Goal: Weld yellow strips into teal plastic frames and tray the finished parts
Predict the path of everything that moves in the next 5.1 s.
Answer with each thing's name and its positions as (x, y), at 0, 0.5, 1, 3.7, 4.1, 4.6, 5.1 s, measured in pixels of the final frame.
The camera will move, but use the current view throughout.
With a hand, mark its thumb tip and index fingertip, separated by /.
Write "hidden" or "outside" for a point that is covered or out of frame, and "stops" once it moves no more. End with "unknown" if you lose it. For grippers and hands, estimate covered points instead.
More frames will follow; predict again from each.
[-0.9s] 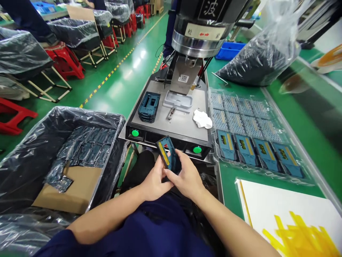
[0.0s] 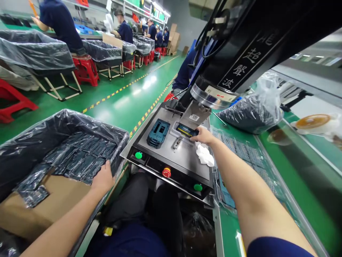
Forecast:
teal plastic frame: (186, 130) (183, 129) (184, 129) (184, 129) (183, 129) (182, 129) (192, 142)
yellow strip: (184, 132) (181, 131) (181, 131) (181, 131) (180, 130) (180, 130) (189, 145)
left hand: (115, 174)/(108, 162) (115, 174)/(108, 161) (117, 171)/(109, 160) (111, 178)/(106, 167) (112, 178)/(106, 167) (113, 176)/(105, 169) (114, 173)/(106, 166)
right hand: (191, 139)/(191, 132) (186, 134)/(185, 129) (189, 163)/(188, 161) unknown

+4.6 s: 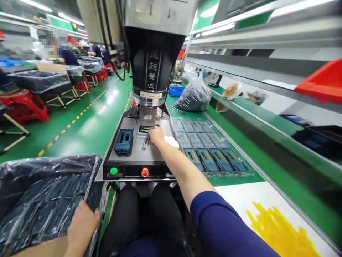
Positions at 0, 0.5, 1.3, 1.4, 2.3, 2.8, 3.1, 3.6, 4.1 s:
teal plastic frame: (146, 130) (154, 138) (153, 211) (153, 211) (151, 212) (151, 210) (149, 210) (159, 181) (187, 136)
yellow strip: (145, 131) (152, 141) (150, 202) (149, 203) (147, 203) (145, 202) (147, 203) (157, 175) (190, 135)
left hand: (96, 206)/(85, 205) (96, 202)/(84, 200) (148, 195)/(143, 198) (147, 195)/(142, 199) (150, 204)/(143, 199) (150, 204)/(140, 196) (145, 198)/(139, 196) (139, 189)/(135, 189) (133, 197)/(128, 196)
right hand: (150, 132)/(150, 133) (158, 145)/(157, 146) (153, 198)/(153, 199) (153, 198)/(152, 200) (153, 204)/(151, 201) (154, 200)/(148, 200) (153, 202)/(148, 197) (167, 195)/(163, 176) (185, 141)/(194, 137)

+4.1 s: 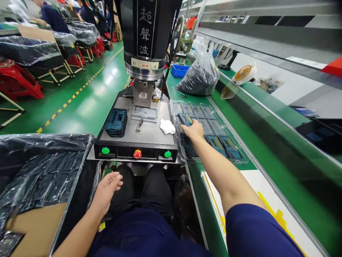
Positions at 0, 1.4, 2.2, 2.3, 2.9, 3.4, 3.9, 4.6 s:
teal plastic frame: (116, 119) (116, 119) (120, 117) (119, 115) (100, 134) (124, 178) (140, 179) (140, 176)
yellow strip: hidden hidden (199, 174) (193, 172) (170, 161) (150, 165) (140, 173) (132, 174)
left hand: (123, 175)/(119, 174) (124, 169)/(121, 167) (122, 125)/(112, 116) (127, 123)/(113, 114) (117, 144)/(104, 133) (128, 175)/(125, 171) (133, 170)/(140, 171) (132, 171)/(139, 169)

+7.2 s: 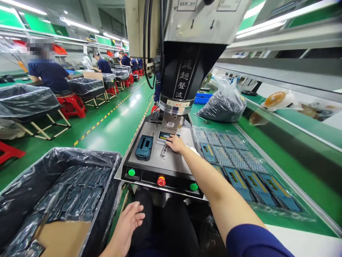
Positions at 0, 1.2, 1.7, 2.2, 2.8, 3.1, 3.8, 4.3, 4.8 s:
teal plastic frame: (167, 136) (173, 138) (173, 138) (173, 138) (170, 135) (168, 135) (169, 156) (157, 211) (159, 212)
yellow strip: (164, 138) (169, 139) hidden hidden hidden (167, 137) (163, 168) (158, 206) (158, 210)
left hand: (139, 202)/(139, 202) (136, 186)/(131, 177) (112, 192)/(107, 189) (113, 193)/(109, 189) (113, 193)/(109, 188) (113, 194)/(110, 188) (114, 191)/(107, 185) (155, 206)/(153, 199) (154, 206)/(154, 200)
right hand: (166, 141)/(165, 140) (185, 183)/(184, 190) (186, 183)/(185, 189) (177, 146)/(179, 144) (172, 138)/(177, 139) (172, 138)/(175, 139) (177, 167)/(179, 167) (164, 204)/(167, 210) (164, 205)/(163, 204)

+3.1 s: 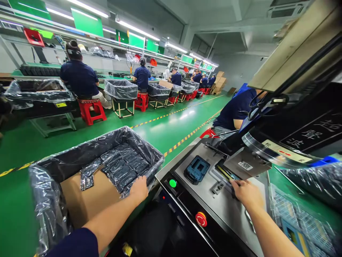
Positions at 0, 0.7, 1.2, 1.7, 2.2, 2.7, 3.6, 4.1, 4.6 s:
teal plastic frame: (228, 173) (231, 202) (188, 249) (186, 251) (191, 251) (194, 250) outside outside outside
yellow strip: (224, 175) (208, 206) (189, 245) (185, 247) (188, 239) (193, 240) outside outside outside
left hand: (146, 188)/(145, 181) (148, 187)/(145, 177) (186, 241)/(185, 230) (183, 239)/(183, 232) (195, 251)/(189, 216) (194, 228)/(189, 224) (167, 201)/(161, 191) (158, 198)/(154, 190) (169, 203)/(167, 197)
right hand: (232, 180)/(234, 183) (238, 224)/(237, 225) (199, 250)/outside (195, 250)/(192, 246) (203, 250)/(194, 240) outside/(199, 239) outside outside unknown

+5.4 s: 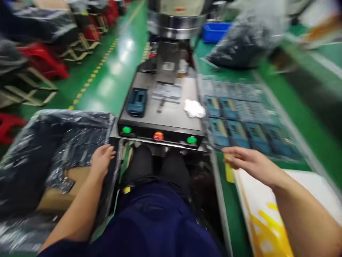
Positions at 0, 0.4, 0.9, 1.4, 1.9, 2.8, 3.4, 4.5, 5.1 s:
teal plastic frame: (137, 101) (137, 101) (137, 101) (129, 101) (127, 154) (155, 153) (158, 148) (168, 88) (169, 89)
yellow strip: (229, 170) (170, 167) (167, 163) (165, 159) (162, 151) (149, 150) (154, 152) (165, 92) (165, 92)
left hand: (114, 148)/(111, 147) (92, 155)/(89, 157) (124, 112)/(120, 113) (121, 109)/(122, 110) (127, 170)/(128, 154) (155, 177)/(157, 157) (166, 177)/(164, 150) (134, 163)/(133, 155) (138, 162)/(137, 155)
right hand: (225, 159)/(221, 154) (169, 162)/(169, 160) (167, 159)/(168, 160) (168, 154)/(168, 154) (171, 148)/(172, 148) (153, 168)/(148, 165) (158, 161)/(160, 141) (169, 94)/(169, 86) (168, 96)/(168, 93)

